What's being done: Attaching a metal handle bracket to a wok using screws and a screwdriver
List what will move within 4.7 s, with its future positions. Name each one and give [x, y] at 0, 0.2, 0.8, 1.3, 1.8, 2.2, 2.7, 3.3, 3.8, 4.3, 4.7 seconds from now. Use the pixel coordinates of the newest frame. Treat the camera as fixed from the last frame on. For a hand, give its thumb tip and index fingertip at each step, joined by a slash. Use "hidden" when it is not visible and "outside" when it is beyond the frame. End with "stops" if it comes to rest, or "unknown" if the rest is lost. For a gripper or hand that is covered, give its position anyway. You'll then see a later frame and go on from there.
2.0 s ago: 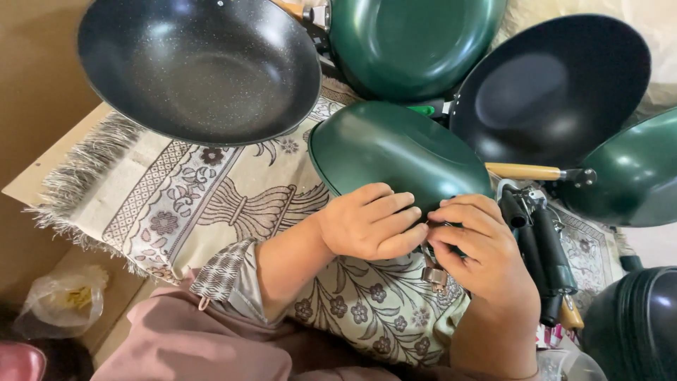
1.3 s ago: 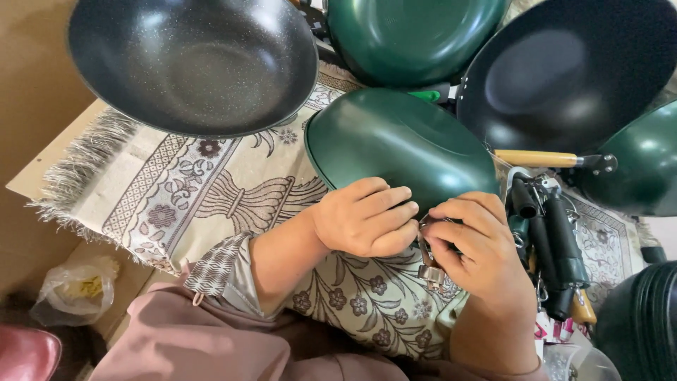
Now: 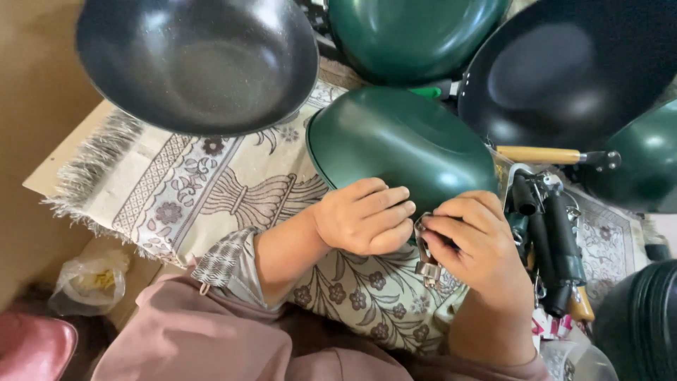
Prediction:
dark green wok without a handle: [401, 146] [406, 148] [407, 149] [408, 149] [411, 150] stops
right hand: [424, 227]/[426, 226] [425, 227]/[422, 228] [422, 227]/[420, 229] [423, 228]/[428, 226] [424, 222]/[427, 226] [418, 229]/[427, 225] [427, 228]/[425, 227] [449, 219]/[431, 225] [452, 218]/[427, 225] [445, 224]/[427, 228] [435, 225]/[422, 225]

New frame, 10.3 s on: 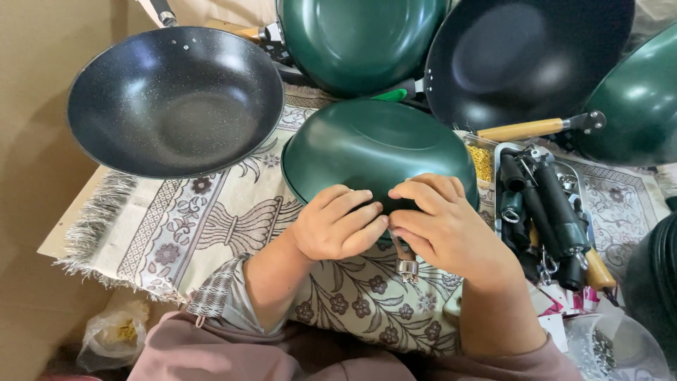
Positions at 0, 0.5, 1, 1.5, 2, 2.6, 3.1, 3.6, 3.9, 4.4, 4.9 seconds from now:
right hand: [394, 226]/[390, 225] [405, 237]/[404, 217] [426, 246]/[412, 210] [428, 242]/[413, 215] [432, 241]/[412, 217] [400, 228]/[402, 226] [404, 221]/[407, 237] [398, 225]/[403, 228] stops

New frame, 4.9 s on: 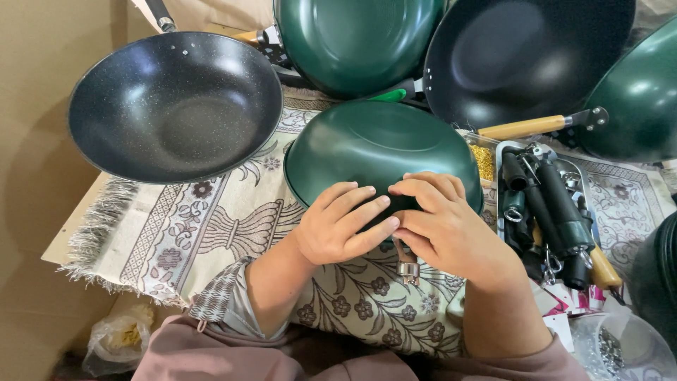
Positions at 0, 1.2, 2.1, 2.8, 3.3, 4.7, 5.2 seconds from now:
dark green wok without a handle: [383, 162] [385, 163] [386, 164] [386, 164] [386, 169] [397, 216] [395, 223]
metal handle bracket: [406, 252] [406, 253] [407, 254] [409, 254] [408, 260] [412, 308] [412, 305]
left hand: [392, 222]/[393, 220] [392, 224]/[393, 221] [393, 224]/[395, 223] [393, 223]/[396, 222] [384, 254]/[404, 226] [381, 274]/[413, 247] [374, 281]/[417, 254]
right hand: [398, 226]/[400, 227] [397, 226]/[404, 229] [398, 227]/[405, 232] [398, 229]/[408, 233] [394, 234]/[405, 234] [396, 285]/[394, 282] [409, 286]/[408, 281]

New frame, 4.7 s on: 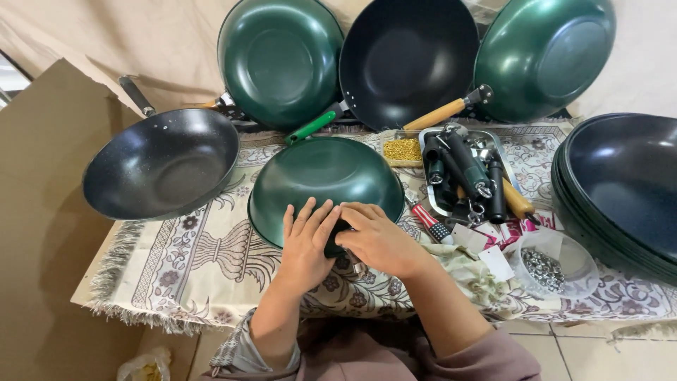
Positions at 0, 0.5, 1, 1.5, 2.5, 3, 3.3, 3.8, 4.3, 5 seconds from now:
dark green wok without a handle: [326, 190] [328, 198] [328, 202] [335, 204] [340, 203] [339, 203] [340, 204] [329, 205] [314, 212] [300, 228]
metal handle bracket: [357, 260] [360, 261] [365, 263] [374, 271] [383, 265] [379, 266] [380, 266] [373, 269] [357, 272] [340, 291]
left hand: [334, 246]/[339, 208] [333, 255]/[345, 214] [337, 261]/[356, 236] [355, 257]/[371, 247] [358, 263]/[378, 243] [350, 268]/[371, 244] [348, 262]/[371, 244] [341, 263]/[366, 244] [323, 269]/[353, 248] [317, 273]/[338, 263]
right hand: [337, 243]/[336, 243] [353, 246]/[351, 242] [380, 238]/[375, 234] [380, 247]/[374, 247] [533, 262]/[522, 251] [524, 270]/[519, 253] [523, 267]/[522, 259] [532, 267]/[527, 269] [555, 243]/[549, 241] [406, 271]/[399, 279]

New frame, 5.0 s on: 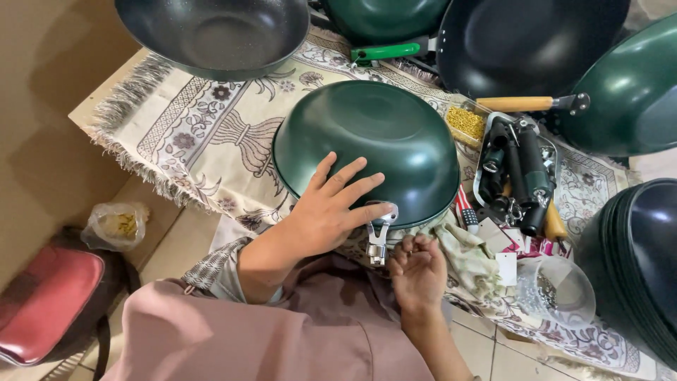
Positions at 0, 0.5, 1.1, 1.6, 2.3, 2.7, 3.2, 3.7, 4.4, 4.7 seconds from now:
dark green wok without a handle: [366, 152] [366, 153] [373, 152] [372, 153] [385, 147] [380, 138] [374, 136] [369, 141] stops
metal handle bracket: [379, 233] [380, 235] [385, 236] [382, 241] [388, 223] [381, 218] [373, 218] [370, 222] stops
left hand: [359, 205]/[391, 206] [367, 206]/[391, 209] [380, 215]/[399, 210] [391, 231]/[403, 212] [384, 199]/[398, 199] [377, 194]/[392, 194] [368, 190]/[385, 194] [363, 195]/[380, 200] [352, 197]/[381, 193] [352, 197]/[381, 198]
right hand: [430, 240]/[419, 245] [384, 225]/[373, 235] [395, 229]/[391, 236] [395, 229]/[390, 237] [415, 218]/[401, 197] [440, 223]/[435, 214] [430, 226]/[429, 216] [422, 224]/[425, 214] [392, 213]/[392, 212] [372, 211]/[377, 198]

